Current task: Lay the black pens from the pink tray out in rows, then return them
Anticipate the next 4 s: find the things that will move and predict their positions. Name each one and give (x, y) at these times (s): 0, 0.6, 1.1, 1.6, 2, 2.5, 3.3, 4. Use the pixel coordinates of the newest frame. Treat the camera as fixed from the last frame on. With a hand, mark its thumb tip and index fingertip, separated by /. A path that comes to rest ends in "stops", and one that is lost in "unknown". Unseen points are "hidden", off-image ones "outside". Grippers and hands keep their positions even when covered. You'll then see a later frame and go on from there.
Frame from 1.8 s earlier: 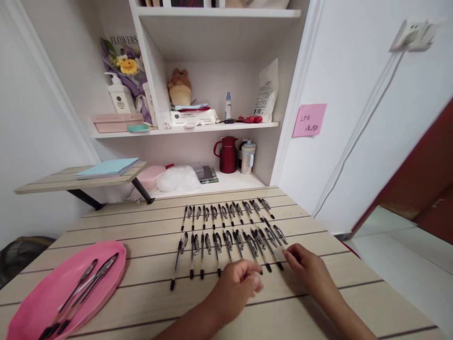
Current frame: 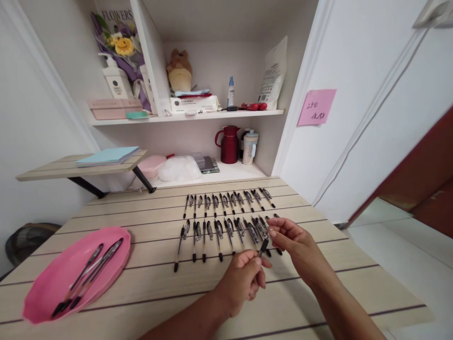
right hand: (271, 232)/(268, 223) (270, 237)/(270, 227) (271, 236)/(261, 233) (269, 237)/(267, 237) (268, 239)/(267, 240) (266, 238)/(267, 243) (280, 216)/(282, 219) (275, 218)/(275, 216)

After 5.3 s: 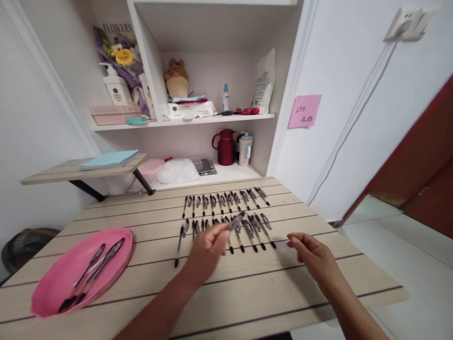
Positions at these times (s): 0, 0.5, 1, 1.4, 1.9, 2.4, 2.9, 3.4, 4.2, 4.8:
black pen: (225, 230) (85, 255) (96, 256) (93, 268) stops
black pen: (265, 232) (265, 232) (265, 232) (265, 232) (263, 230) (239, 245) (244, 251) (252, 246) stops
clear pen cap with black clip: (238, 219) (97, 240) hidden hidden hidden hidden hidden hidden hidden hidden
left hand: (229, 235)/(233, 229) (84, 263)/(91, 253) (100, 254)/(98, 253) (194, 244)/(199, 242) (260, 265)/(264, 264) (239, 235)/(242, 245) (248, 245)/(252, 254) (253, 250)/(257, 261) stops
right hand: (291, 239)/(288, 241) (285, 256)/(283, 258) (285, 255)/(283, 257) (285, 254)/(284, 258) (272, 238)/(275, 244) (267, 232)/(268, 230) (276, 234)/(273, 230) (268, 221)/(268, 217) (264, 228)/(265, 219) (265, 230)/(263, 220)

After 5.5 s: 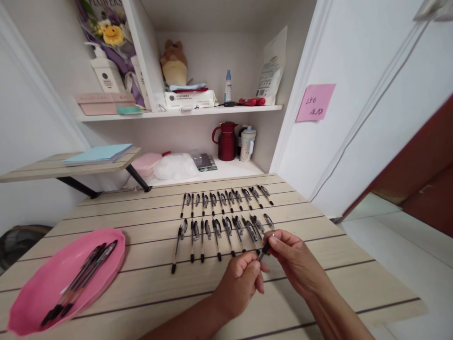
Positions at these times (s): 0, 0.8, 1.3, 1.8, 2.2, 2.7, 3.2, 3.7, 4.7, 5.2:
black pen: (260, 257) (260, 257) (258, 258) (256, 254) (254, 250) (256, 250) (251, 253) (259, 253) (216, 243) hidden
clear pen cap with black clip: (269, 221) (269, 221) (269, 221) (269, 217) (270, 212) (265, 225) (257, 234) (266, 237) (230, 228) hidden
left hand: (259, 262)/(265, 273) (258, 259)/(264, 274) (254, 258)/(262, 272) (253, 255)/(260, 267) (253, 254)/(258, 265) (252, 253)/(259, 265) (250, 251)/(256, 262) (258, 255)/(262, 255) (224, 253)/(230, 246) unknown
right hand: (270, 239)/(271, 244) (271, 237)/(268, 237) (270, 235)/(263, 233) (271, 218)/(273, 217) (270, 210)/(272, 212) (262, 226)/(262, 223) (254, 236)/(252, 234) (277, 239)/(269, 235) (279, 241)/(265, 228) (282, 260)/(279, 258)

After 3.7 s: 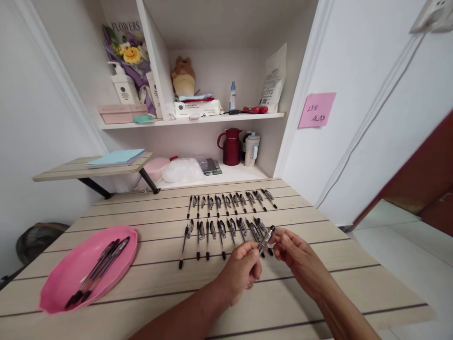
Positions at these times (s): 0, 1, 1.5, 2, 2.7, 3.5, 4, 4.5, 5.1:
black pen: (260, 248) (221, 237) hidden hidden (95, 268) stops
black pen: (261, 234) (261, 234) (261, 234) (262, 236) (244, 255) (254, 257) stops
clear pen cap with black clip: (268, 235) (234, 225) hidden hidden hidden hidden hidden hidden hidden
left hand: (260, 251)/(264, 253) (228, 247)/(234, 243) unknown
right hand: (278, 237)/(271, 234) (279, 238)/(268, 228) (285, 260)/(282, 259) (273, 248)/(273, 251) (273, 235)/(274, 226) (270, 232)/(267, 229) (264, 236)/(263, 226) (268, 238)/(261, 231) (267, 238)/(262, 238)

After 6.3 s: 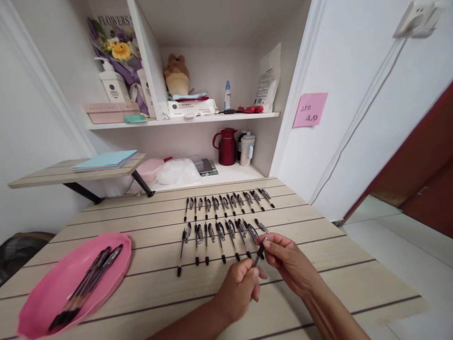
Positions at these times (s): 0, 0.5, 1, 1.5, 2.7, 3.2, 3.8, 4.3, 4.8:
black pen: (256, 262) (252, 257) (250, 254) (250, 251) (232, 234) (81, 260) (102, 254) (83, 282) (83, 282)
black pen: (251, 236) (251, 236) (251, 236) (251, 236) (251, 236) (251, 236) (251, 236) (254, 232) (255, 271)
clear pen cap with black clip: (261, 226) (261, 226) (264, 213) (262, 225) (240, 219) (98, 244) hidden hidden hidden
left hand: (258, 270)/(263, 280) (254, 266)/(260, 273) (251, 264)/(257, 272) (252, 263)/(257, 271) (233, 243)/(238, 236) (80, 261)/(85, 259) (112, 252)/(110, 248) (246, 254)/(246, 247) (244, 248)/(246, 255)
right hand: (264, 243)/(260, 242) (273, 225)/(265, 224) (262, 217)/(262, 220) (261, 227)/(261, 225) (275, 221)/(269, 223) (265, 233)/(262, 235) (260, 238)/(266, 249) (257, 241)/(260, 250) (255, 233)/(254, 247)

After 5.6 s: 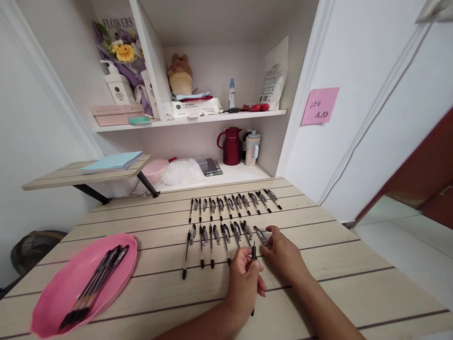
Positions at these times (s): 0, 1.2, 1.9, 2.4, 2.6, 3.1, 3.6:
black pen: (253, 276) (260, 264) stops
left hand: (259, 260)/(255, 253) (264, 263)/(263, 253) (264, 262)/(264, 264) stops
right hand: (268, 246)/(267, 232) (266, 241)/(264, 236) (265, 246)/(262, 240) (266, 245)/(265, 246) stops

